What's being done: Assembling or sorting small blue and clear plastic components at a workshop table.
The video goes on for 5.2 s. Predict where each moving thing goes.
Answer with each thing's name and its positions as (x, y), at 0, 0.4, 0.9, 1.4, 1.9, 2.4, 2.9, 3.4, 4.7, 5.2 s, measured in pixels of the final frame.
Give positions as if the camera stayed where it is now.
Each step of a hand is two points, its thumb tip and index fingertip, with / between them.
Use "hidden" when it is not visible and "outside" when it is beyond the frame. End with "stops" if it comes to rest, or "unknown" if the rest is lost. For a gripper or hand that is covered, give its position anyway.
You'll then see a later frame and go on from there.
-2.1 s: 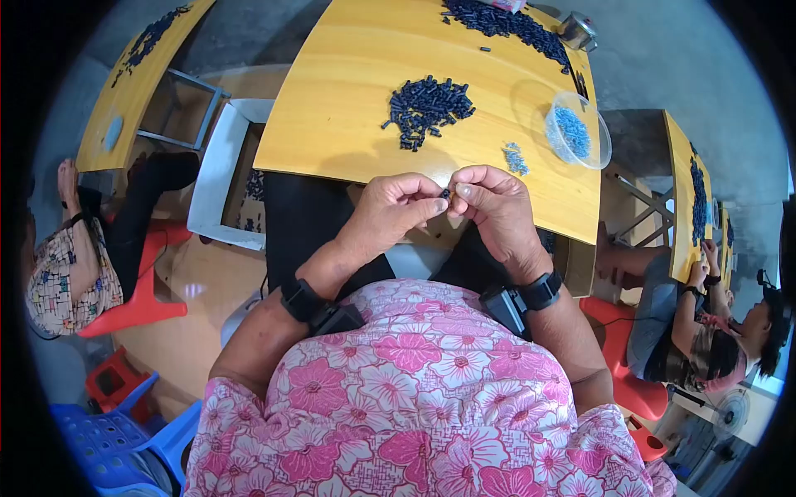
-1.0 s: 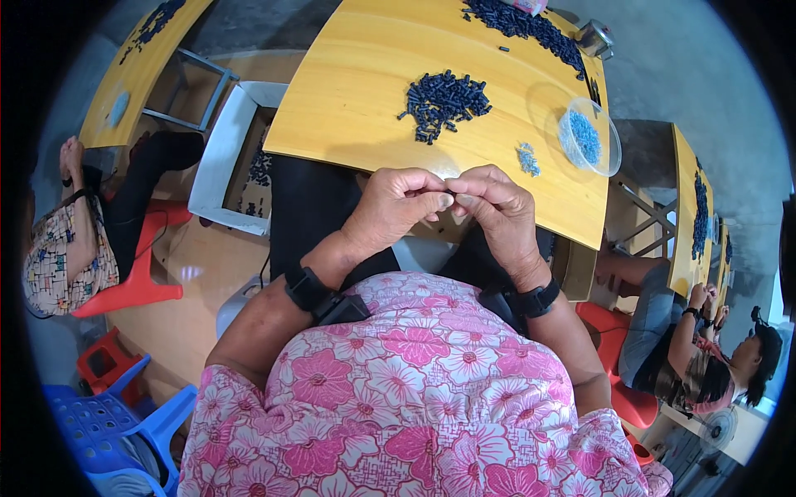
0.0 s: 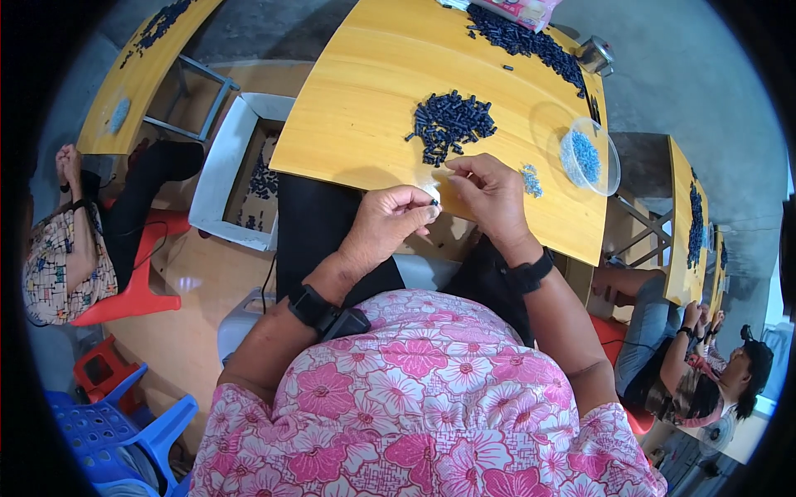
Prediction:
small dark blue plastic tube: (433, 203) (430, 199) (433, 200) (439, 201) (446, 208) stops
small dark blue plastic cap: hidden (437, 170) (451, 179) (466, 189) (462, 200) (455, 209) stops
right hand: (455, 179)/(451, 166) (442, 180)/(445, 167) (461, 187)/(459, 182) (473, 194)/(464, 178) (469, 202)/(463, 185) (465, 205)/(459, 188) (462, 203)/(457, 188) (457, 203)/(454, 192) (450, 207)/(447, 201) (456, 203)/(449, 190)

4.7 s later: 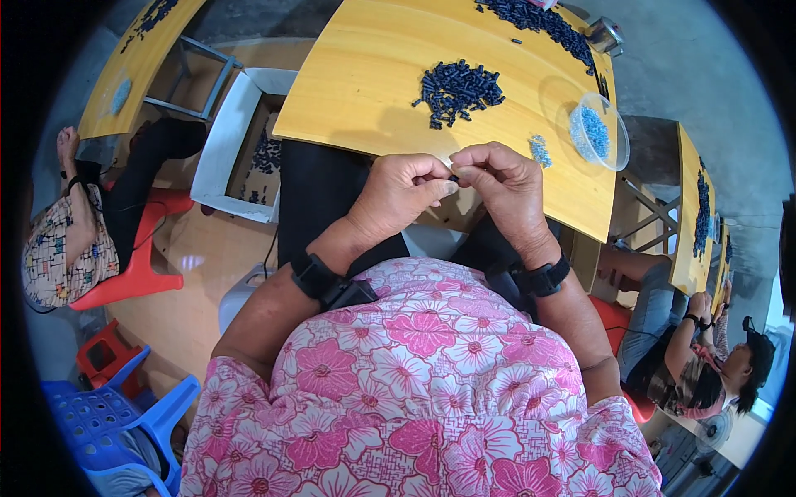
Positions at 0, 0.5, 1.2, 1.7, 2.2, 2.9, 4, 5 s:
left hand: (450, 186)/(447, 186) (450, 185)/(452, 184) (449, 178)/(453, 178) (447, 177)/(451, 178) (449, 174)/(447, 165) (451, 184)/(455, 148) (448, 165)/(446, 188) (479, 197)/(472, 169)
right hand: (460, 172)/(456, 165) (465, 167)/(458, 154) (462, 164)/(454, 161) (459, 164)/(450, 165) (466, 152)/(447, 179) (454, 168)/(440, 171) (445, 189)/(452, 161) (462, 190)/(459, 166)

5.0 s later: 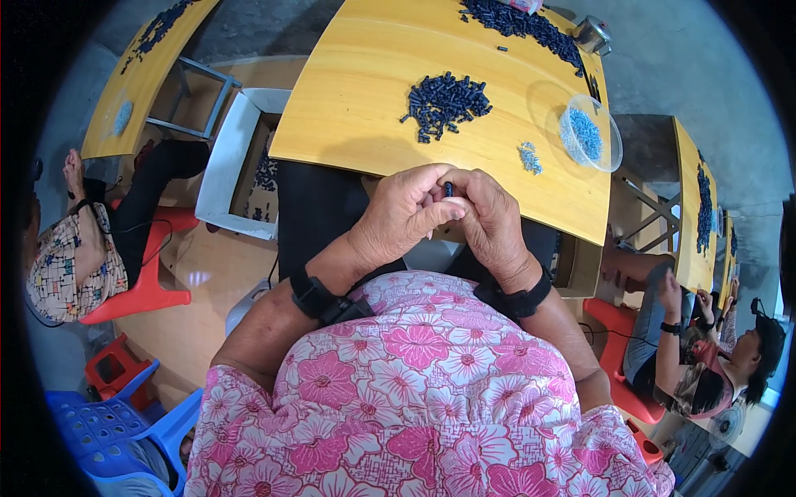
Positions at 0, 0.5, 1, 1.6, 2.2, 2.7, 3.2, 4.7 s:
small dark blue plastic tube: hidden hidden hidden hidden hidden (472, 120) (471, 121) (481, 142)
left hand: (465, 207)/(459, 181) (425, 201)/(434, 149) (420, 197)/(432, 161) (413, 184)/(426, 169) (415, 182)/(426, 167) unknown
right hand: (449, 202)/(445, 178) (578, 206)/(582, 190) (615, 242)/(621, 236) (496, 145)/(492, 133) (481, 136)/(478, 131) (480, 124)/(480, 122) (477, 125)/(478, 123) (485, 148)/(487, 141)

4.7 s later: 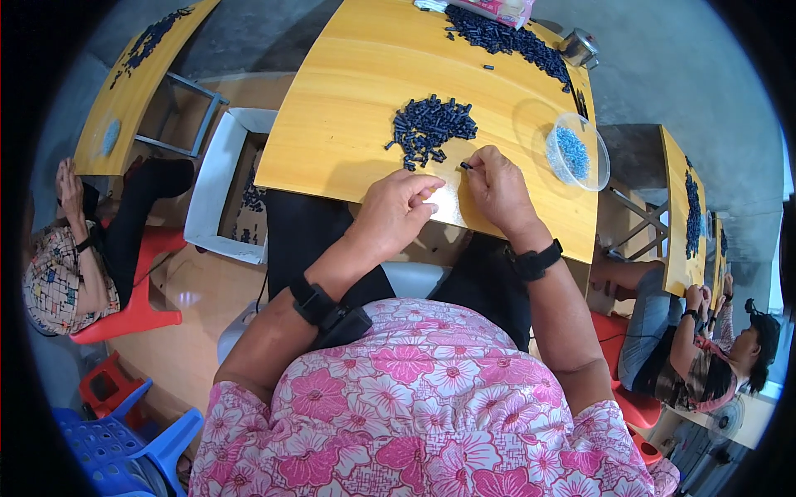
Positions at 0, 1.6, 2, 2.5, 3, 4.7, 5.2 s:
small dark blue plastic tube: (466, 165) (428, 209) (426, 208) (425, 209) (442, 218) (425, 206) (423, 206)
tiny light blue and clear insert: hidden hidden hidden (510, 197) (481, 208) hidden hidden
left hand: (426, 209)/(439, 189) (427, 216)/(427, 214) (425, 215)/(426, 213) (425, 215)/(425, 213) (438, 227)/(439, 219) (422, 215)/(424, 211) (421, 213)/(422, 210)
right hand: (470, 172)/(473, 164) (525, 210)/(524, 202) (526, 212)/(526, 204) (514, 208)/(515, 201) (488, 212)/(485, 205) (459, 161)/(461, 154) (457, 156)/(456, 158)

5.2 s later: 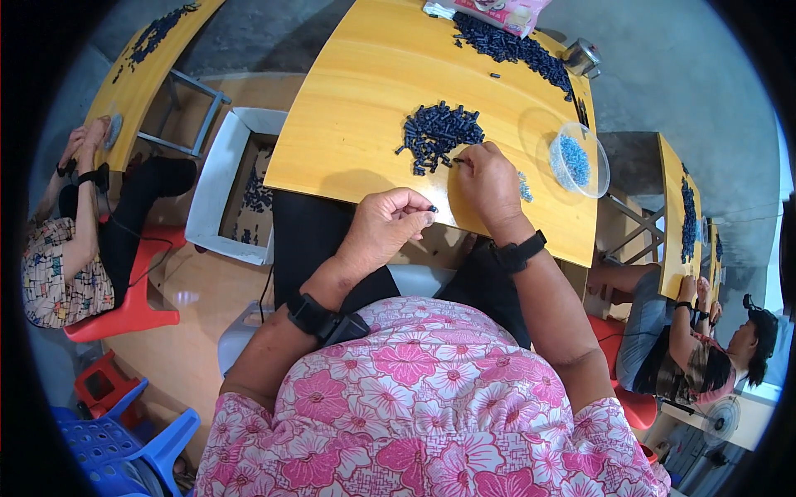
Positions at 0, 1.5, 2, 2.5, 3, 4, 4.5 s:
small dark blue plastic cap: (458, 160) (460, 209) (453, 212) (454, 212) (450, 214) (436, 198) hidden
right hand: (465, 161)/(464, 162) (464, 211)/(465, 199) (460, 211)/(462, 199) (458, 212)/(459, 202) (456, 214)/(456, 205) (452, 207)/(446, 186) (448, 195)/(427, 218)

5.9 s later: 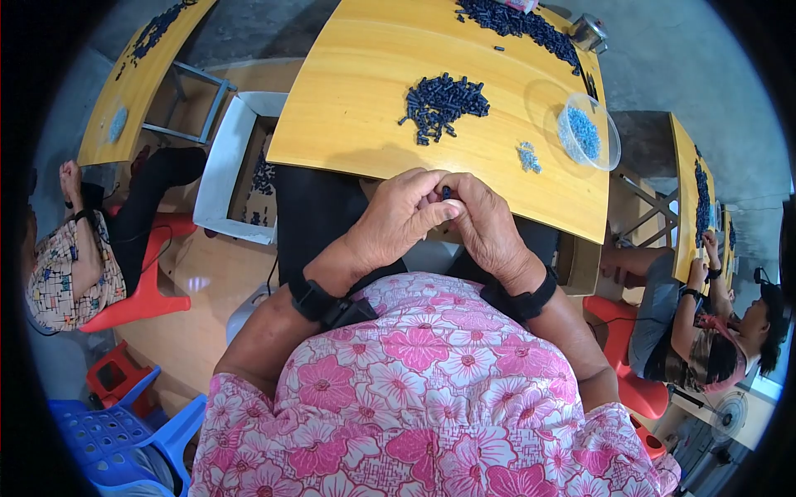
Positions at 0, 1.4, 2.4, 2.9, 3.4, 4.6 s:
left hand: (458, 208)/(453, 183) (433, 208)/(448, 185) stops
right hand: (447, 204)/(442, 186) (608, 248)/(617, 237) (497, 123)/(494, 98) (481, 124)/(478, 105) (489, 131)/(485, 113) (476, 129)/(473, 127)

